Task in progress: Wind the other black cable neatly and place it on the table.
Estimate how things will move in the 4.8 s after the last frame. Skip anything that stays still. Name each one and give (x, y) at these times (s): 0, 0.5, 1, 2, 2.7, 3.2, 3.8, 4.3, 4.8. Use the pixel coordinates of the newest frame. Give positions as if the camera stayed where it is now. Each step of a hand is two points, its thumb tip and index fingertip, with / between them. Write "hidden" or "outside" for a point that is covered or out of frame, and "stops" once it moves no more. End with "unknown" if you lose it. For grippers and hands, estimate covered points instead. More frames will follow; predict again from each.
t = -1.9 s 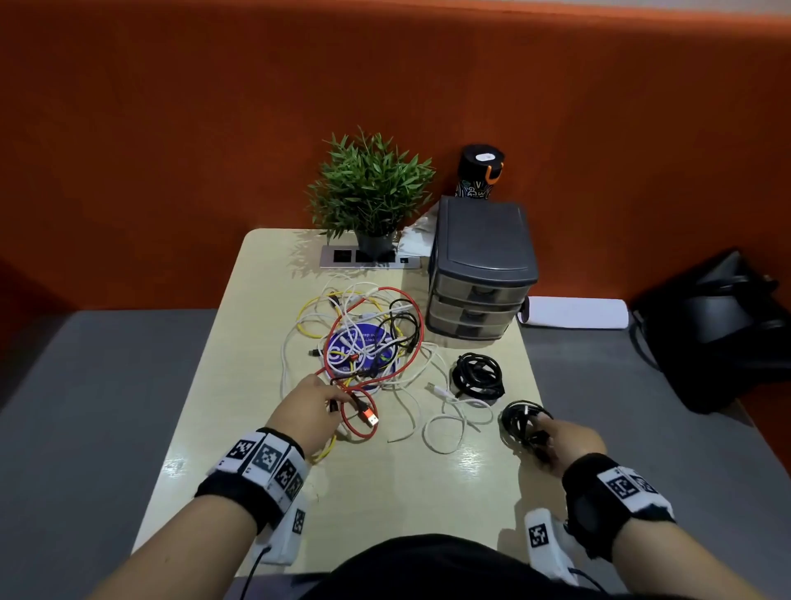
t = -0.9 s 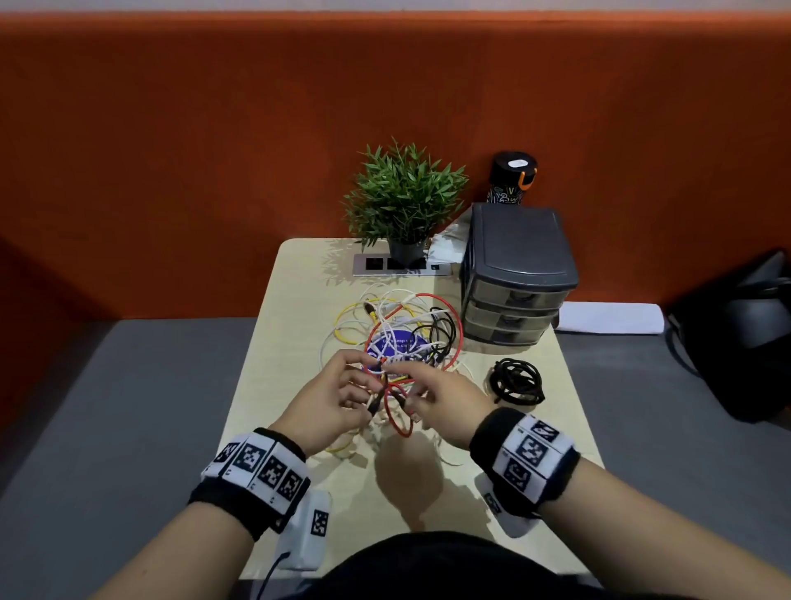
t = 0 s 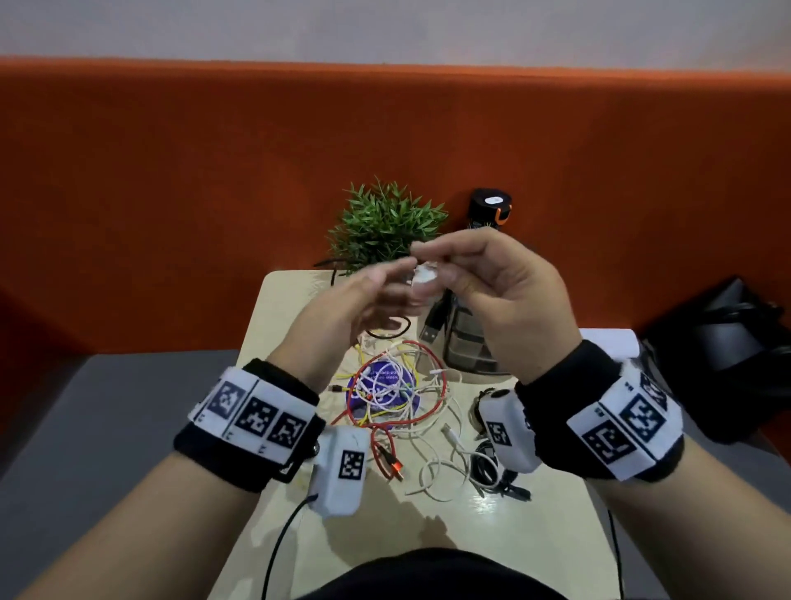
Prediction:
black cable: (414, 324) (431, 315) (437, 319) (430, 325) (417, 324) (398, 287) (399, 322) (408, 291) (396, 312)
left hand: (384, 265)/(420, 268) (395, 298)/(424, 298) (383, 261)/(418, 272) (392, 304)/(386, 307) (360, 322)/(372, 315) (232, 194)/(258, 221) (360, 261)/(376, 289) (394, 261)/(432, 265) (370, 249)/(386, 251)
right hand: (440, 271)/(428, 250) (450, 294)/(440, 278) (426, 295)/(429, 295) (461, 306)/(450, 319) (479, 307)/(466, 325) (487, 333)/(483, 354) (421, 314)/(408, 284) (399, 309)/(383, 313) (384, 351)/(363, 322)

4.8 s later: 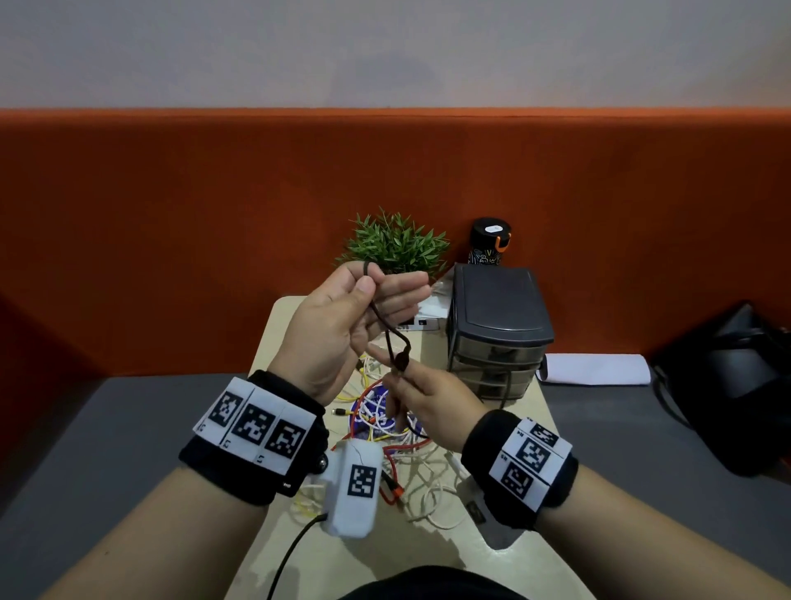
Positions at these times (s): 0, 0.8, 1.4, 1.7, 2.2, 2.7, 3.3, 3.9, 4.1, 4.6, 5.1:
black cable: (393, 336) (352, 327) (397, 349) (405, 342) (420, 344) (366, 335) (410, 352) (379, 332) (348, 335) (343, 332) (421, 376)
left hand: (368, 277)/(382, 280) (329, 270)/(327, 265) (360, 343)/(393, 316) (383, 340)/(416, 335) (388, 310)/(409, 341) (345, 279)/(362, 288) (414, 360)/(396, 380) (328, 271)/(352, 285) (320, 278)/(342, 287) (309, 280)/(332, 292) (399, 337)/(398, 369)
right hand: (382, 374)/(362, 346) (369, 403)/(358, 414) (399, 348)/(397, 363) (418, 309)/(415, 329) (420, 297)/(422, 321) (380, 412)/(353, 408) (417, 346)/(426, 341) (403, 374)/(385, 346) (384, 391)/(364, 366) (378, 399)/(354, 379) (397, 366)/(404, 359)

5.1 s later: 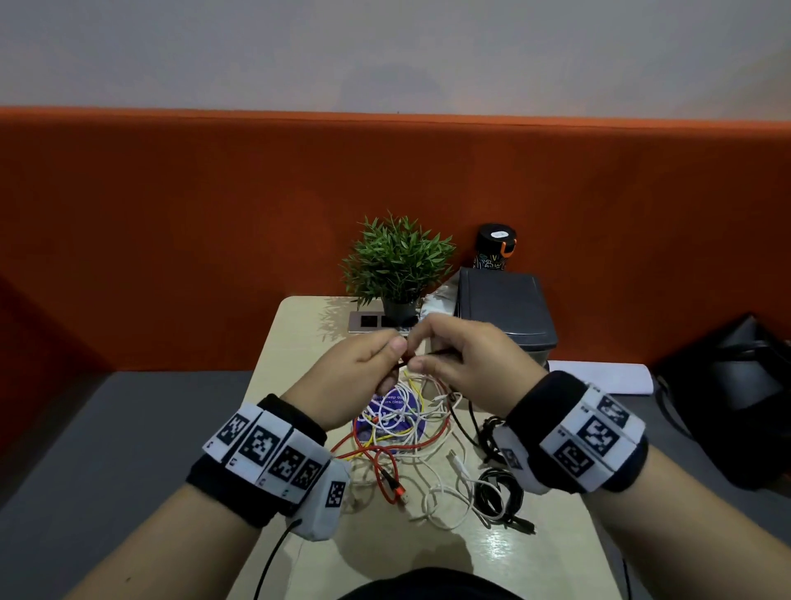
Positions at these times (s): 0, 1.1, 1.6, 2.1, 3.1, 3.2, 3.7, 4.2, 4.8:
black cable: (426, 374) (373, 378) (413, 370) (398, 371) (413, 390) (417, 387) (430, 382) (419, 361) (427, 363)
left hand: (406, 335)/(404, 367) (370, 313)/(379, 342) (414, 375)/(399, 400) (393, 341)/(381, 374) (409, 357)/(397, 383) (412, 354)/(402, 375) (424, 345)/(424, 361) (410, 334)/(405, 350) (413, 334)/(413, 361)
right hand: (403, 363)/(410, 357) (384, 389)/(378, 389) (426, 359)/(421, 357) (400, 381)/(378, 333) (411, 370)/(410, 361) (420, 371)/(418, 350) (422, 388)/(423, 345) (437, 365)/(436, 356) (432, 363)/(422, 361)

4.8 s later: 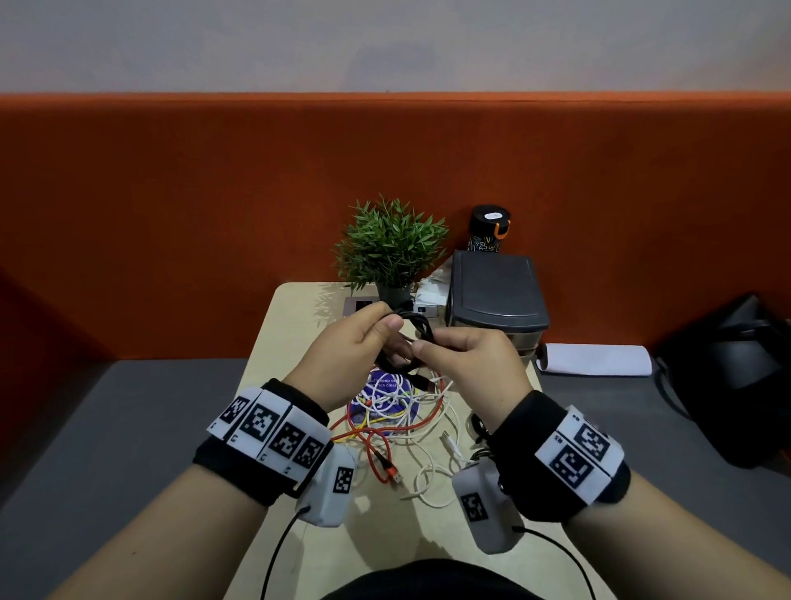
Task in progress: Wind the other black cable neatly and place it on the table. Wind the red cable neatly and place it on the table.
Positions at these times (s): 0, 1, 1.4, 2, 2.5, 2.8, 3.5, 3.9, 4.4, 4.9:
black cable: (405, 343) (415, 360) (407, 365) (488, 420) (537, 469) (504, 468) (493, 470) (484, 471) stops
red cable: (381, 432) (381, 432) (381, 432) (381, 432) (388, 425) (380, 422) (377, 422) (378, 340) (383, 380) (379, 345)
left hand: (397, 315)/(397, 342) (409, 322)/(401, 349) (400, 330)/(416, 331) (383, 423)/(391, 424) (355, 452)/(375, 450) (345, 442)/(371, 447) (366, 411)/(396, 403) (338, 375)/(348, 380) (354, 349)/(364, 373) (387, 336)/(414, 342)
right hand: (416, 344)/(406, 342) (400, 375)/(416, 371) (419, 349)/(413, 334) (506, 419)/(504, 419) (555, 468)/(554, 475) (524, 464)/(530, 462) (381, 424)/(382, 428) (473, 316)/(461, 331) (433, 339)/(414, 314) (403, 353)/(378, 335)

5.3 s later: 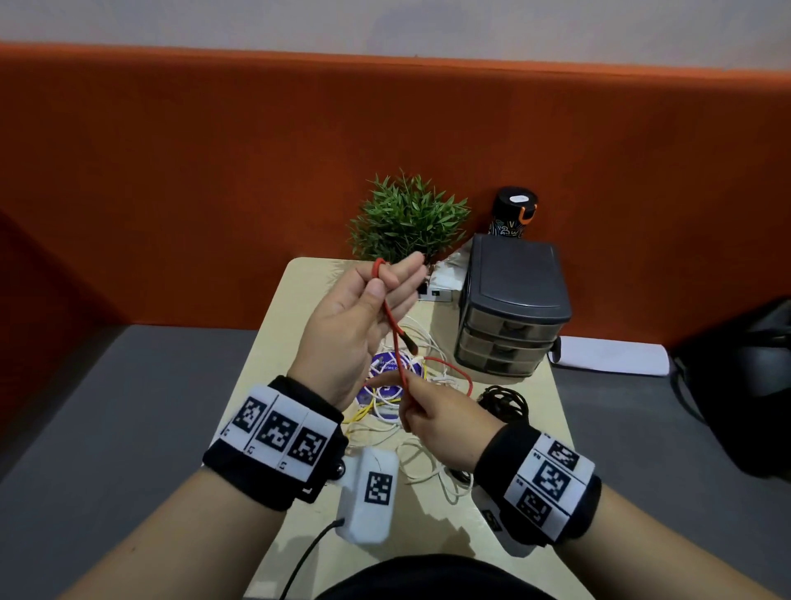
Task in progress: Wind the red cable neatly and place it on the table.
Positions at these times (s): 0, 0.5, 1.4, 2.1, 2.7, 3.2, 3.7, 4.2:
red cable: (395, 334) (444, 343) (461, 331) (358, 319) (375, 318) (407, 284) (347, 269) (394, 341)
left hand: (381, 283)/(399, 291) (423, 328)/(424, 353) (435, 372)/(418, 384) (344, 257)/(366, 284) (383, 286)/(395, 295) (396, 281)/(420, 296) (358, 247)/(380, 235) (412, 320)/(416, 346)
right hand: (406, 402)/(363, 380) (458, 348)/(427, 326) (472, 264)/(463, 281) (390, 367)/(378, 365) (369, 367)/(379, 369) (431, 270)/(409, 259) (370, 368)/(349, 378) (398, 325)/(404, 321)

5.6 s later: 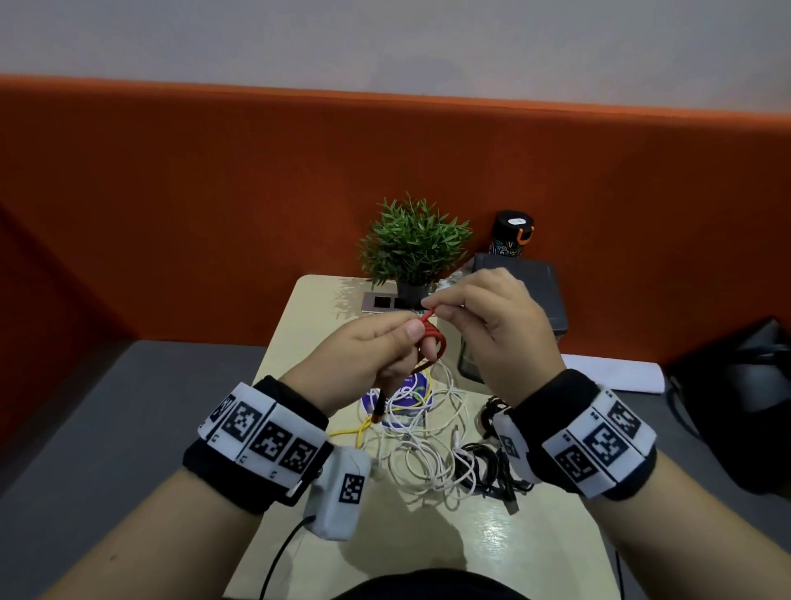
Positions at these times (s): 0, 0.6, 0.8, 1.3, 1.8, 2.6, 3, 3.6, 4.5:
red cable: (428, 339) (422, 317) (428, 320) (429, 334) (424, 335) (420, 342) (416, 338) (428, 333) (424, 322)
left hand: (417, 321)/(432, 352) (404, 293)/(421, 326) (420, 298)/(430, 330) (421, 309)/(417, 329) (417, 310)/(411, 330) (413, 316)/(405, 335) (407, 313)/(397, 330) (416, 309)/(412, 339) (407, 292)/(406, 300)
right hand: (441, 299)/(427, 299) (417, 340)/(404, 320) (430, 330)/(418, 327) (436, 355)/(427, 339) (418, 339)/(411, 328) (440, 358)/(436, 342) (436, 360)/(435, 365) (423, 351)/(415, 348) (430, 344)/(428, 343)

